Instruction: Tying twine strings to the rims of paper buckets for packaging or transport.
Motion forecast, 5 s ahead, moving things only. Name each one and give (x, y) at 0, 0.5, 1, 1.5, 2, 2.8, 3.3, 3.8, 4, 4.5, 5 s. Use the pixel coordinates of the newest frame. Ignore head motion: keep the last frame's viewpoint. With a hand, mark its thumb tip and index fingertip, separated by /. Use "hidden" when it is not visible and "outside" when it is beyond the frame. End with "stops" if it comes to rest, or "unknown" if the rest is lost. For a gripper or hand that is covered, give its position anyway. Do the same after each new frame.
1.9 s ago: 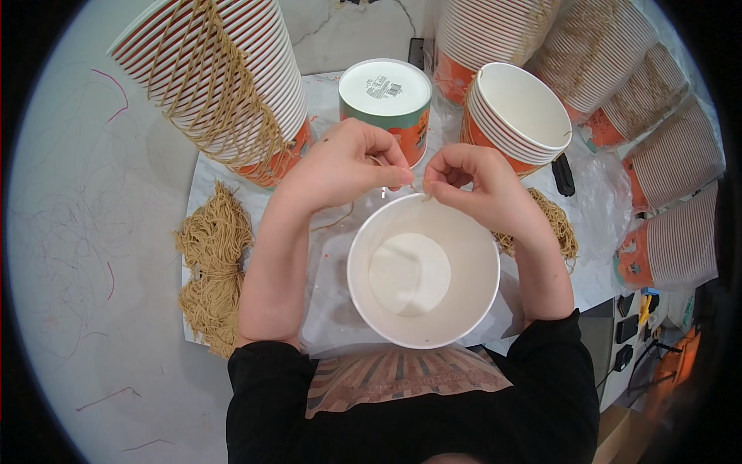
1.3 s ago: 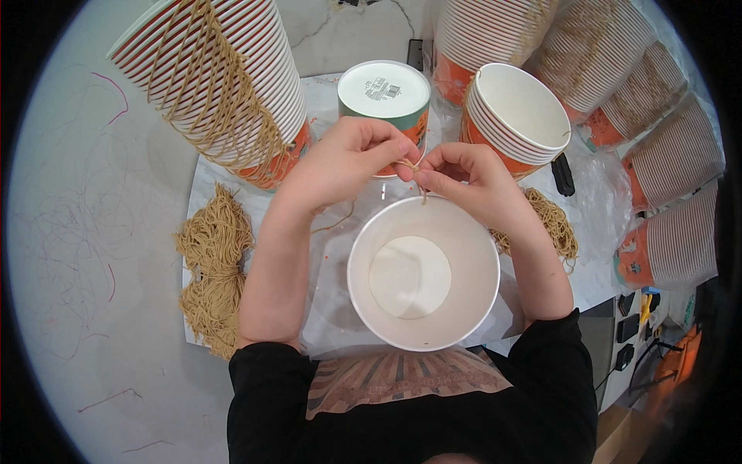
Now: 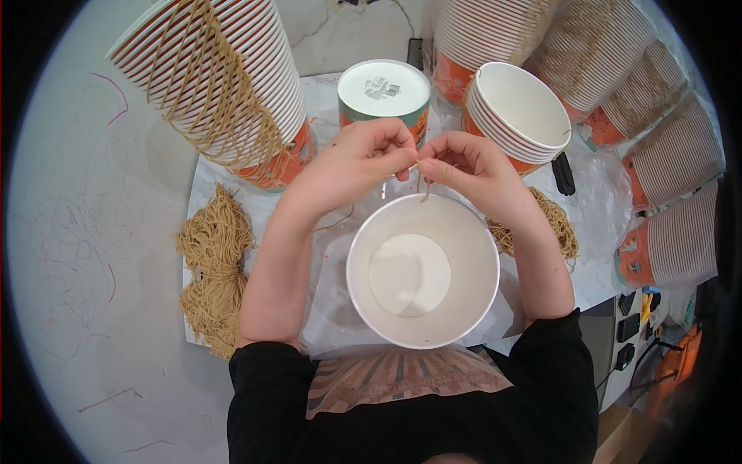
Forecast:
orange paper bucket with white interior: (423, 271) (423, 271) (423, 271) (421, 269) (418, 283) (416, 295) (414, 299) (413, 299) (413, 297) (374, 251) (364, 219)
piece of tan twine: (417, 165) (413, 161) (397, 154) (381, 157) (381, 161) (383, 170) (387, 172) (426, 181) (453, 171) (464, 137) (462, 152)
left hand: (413, 155)/(408, 161) (407, 151)/(406, 142) (377, 127)/(369, 113) (355, 128)/(348, 115) (362, 134)/(357, 127) (370, 142)/(365, 133) (382, 148)/(375, 142) (403, 230)/(401, 214) (400, 231)/(402, 217) (353, 181)/(353, 172) (362, 153)/(358, 140)
right hand: (423, 166)/(423, 169) (423, 166)/(421, 168) (417, 173)/(417, 179) (416, 183)/(416, 189) (407, 196)/(402, 201) (408, 212)/(403, 219) (394, 205)/(391, 224) (451, 127)/(433, 147) (529, 98)/(514, 106) (640, 115)/(640, 123) (550, 146)/(543, 164)

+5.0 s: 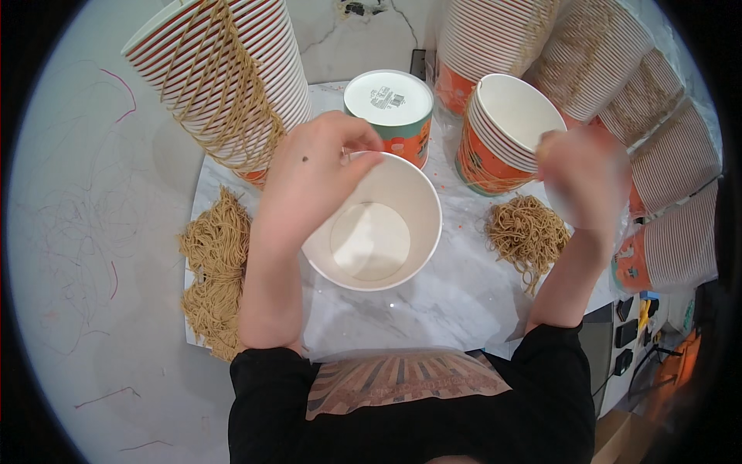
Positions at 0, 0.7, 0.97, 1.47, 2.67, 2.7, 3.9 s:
orange paper bucket with white interior: (371, 223) (384, 241) (384, 241) (384, 241) (384, 241) (384, 241) (369, 214)
piece of tan twine: (466, 160) (462, 184) (462, 182) (462, 181) (451, 186) (450, 186) (495, 195)
left hand: (371, 159)/(367, 147) (446, 184)/(443, 179) (446, 182)/(440, 180) (443, 178)/(433, 184) (439, 178)/(424, 189) (439, 179)/(424, 188) (364, 292)/(387, 264)
right hand: (549, 155)/(542, 172) (468, 193)/(464, 194) (468, 190)/(469, 182) (467, 192)/(466, 182) (460, 195)/(466, 188) (460, 195)/(466, 188) (522, 199)/(529, 192)

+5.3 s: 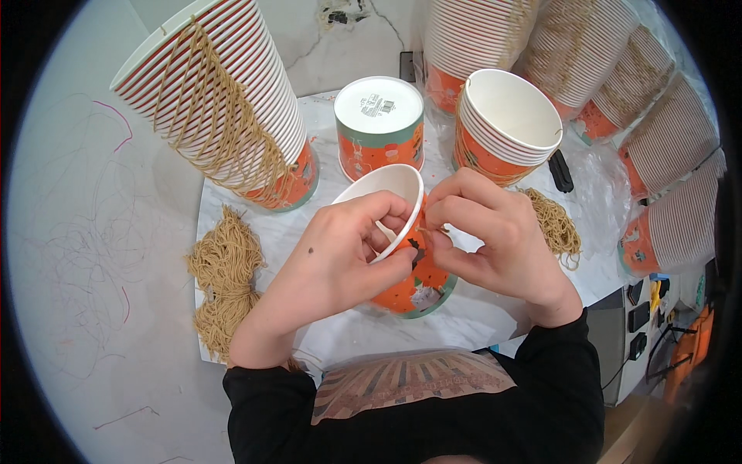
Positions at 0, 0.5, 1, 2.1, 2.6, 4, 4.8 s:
orange paper bucket with white interior: (398, 249) (392, 246) (387, 251) (421, 311) (444, 312) (452, 312) (462, 302)
piece of tan twine: (424, 230) (423, 224) (423, 226) (425, 228) (405, 238) (416, 249) (398, 234)
left hand: (407, 252)/(411, 228) (406, 229)/(419, 216) (407, 236)/(403, 231) (401, 247)/(397, 234) (396, 235)/(395, 226) (400, 255)/(408, 248) (399, 209)/(404, 222)
right hand: (442, 239)/(438, 226) (438, 233)/(432, 222) (434, 235)/(437, 219) (438, 222)/(439, 216) (417, 245)/(424, 236) (447, 253)/(449, 246) (445, 248)/(443, 240)

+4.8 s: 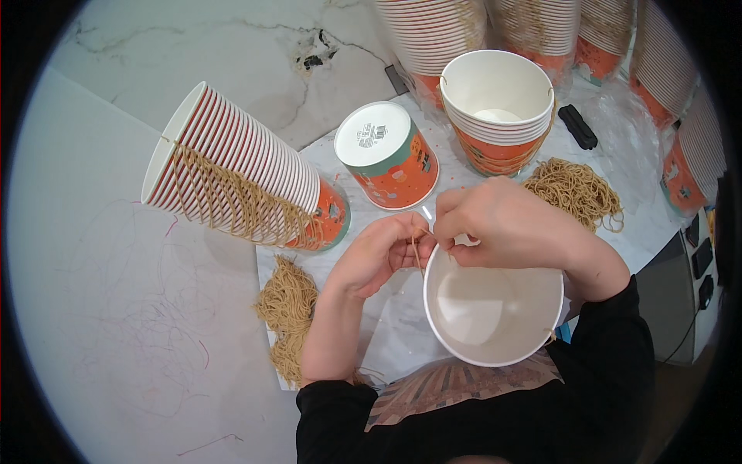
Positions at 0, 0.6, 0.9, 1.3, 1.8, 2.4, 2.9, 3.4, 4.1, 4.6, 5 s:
orange paper bucket with white interior: (494, 299) (487, 286) (478, 288) (478, 291) (471, 285) (466, 284) (466, 285) (468, 289) (469, 291) (466, 283) (461, 280)
piece of tan twine: (416, 249) (423, 224) (415, 227) (421, 236) (422, 224) (417, 224) (410, 227) (412, 234) (421, 228) (420, 219) (416, 218)
left hand: (414, 226)/(422, 236) (385, 210)/(396, 216) (415, 240)/(409, 217) (417, 241)/(409, 236) (412, 233)/(404, 225) (409, 230)/(404, 226) (407, 233)/(402, 222) (412, 243)/(415, 232) (412, 231)/(416, 231) (413, 222)/(417, 221) (410, 220)/(412, 216)
right hand: (461, 252)/(458, 245) (463, 237)/(464, 234) (455, 247)/(456, 238) (440, 246)/(442, 234) (440, 215)/(433, 206) (428, 222)/(426, 213) (429, 231)/(423, 220) (423, 233)/(424, 218) (425, 225)/(428, 210) (424, 235)/(437, 219) (423, 228)/(431, 221)

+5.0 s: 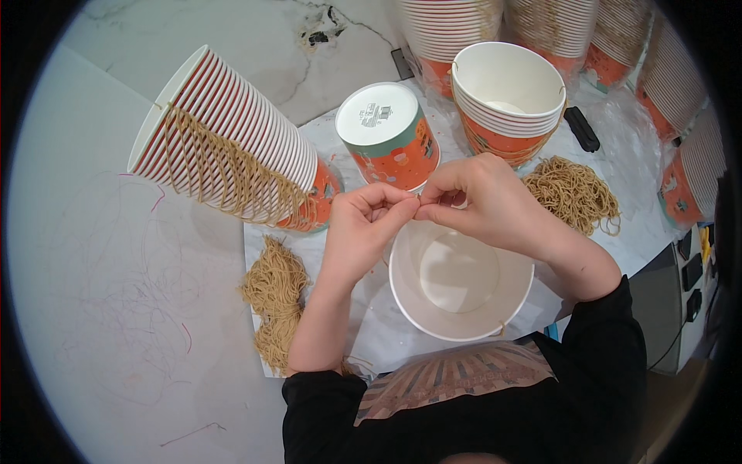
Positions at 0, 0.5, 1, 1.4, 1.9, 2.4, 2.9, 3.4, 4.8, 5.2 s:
orange paper bucket with white interior: (461, 270) (462, 269) (462, 269) (463, 270) (463, 270) (457, 269) (456, 273) (457, 273) (446, 268) (446, 273)
piece of tan twine: (419, 203) (422, 199) (420, 203) (422, 203) (417, 200) (418, 196) (419, 205) (419, 200) (420, 185) (423, 186)
left hand: (412, 204)/(414, 201) (418, 202)/(419, 197) (415, 200)/(416, 199) (412, 203)/(414, 205) (412, 204)/(408, 195) (412, 198)/(407, 188) (416, 195)/(414, 183) (412, 199)/(415, 183) (412, 181)/(408, 174) (417, 184)/(409, 176)
right hand: (427, 214)/(435, 207) (435, 202)/(438, 191) (437, 208)/(436, 198) (436, 206)/(438, 198) (433, 205)/(434, 195) (433, 198)/(436, 186) (433, 205)/(437, 190) (432, 206)/(434, 193) (427, 182)/(431, 174) (429, 183)/(437, 184)

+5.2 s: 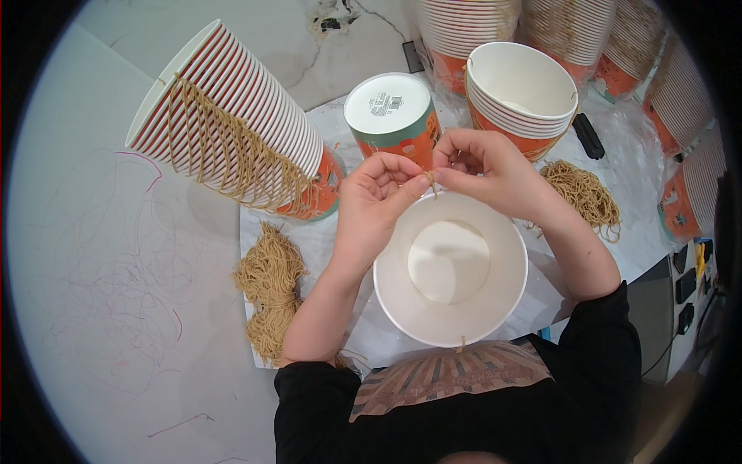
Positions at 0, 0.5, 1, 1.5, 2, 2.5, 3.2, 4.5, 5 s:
piece of tan twine: (431, 179) (432, 183) (429, 184) (430, 188) (430, 188) (427, 190) (422, 195) (424, 200) (413, 195)
left hand: (426, 176)/(417, 168) (428, 181)/(418, 174) (422, 190)/(418, 181) (424, 198)/(422, 189) (423, 195)/(420, 186) (419, 193)/(415, 192) (414, 189)/(413, 189) (409, 202)/(408, 193) (402, 184)/(406, 183)
right hand: (438, 176)/(446, 178) (438, 182)/(443, 183) (439, 177)/(444, 184) (435, 180)/(443, 182) (433, 177)/(441, 181) (435, 187)/(440, 187) (433, 205)/(439, 195) (441, 203)/(447, 196) (432, 199)/(439, 197)

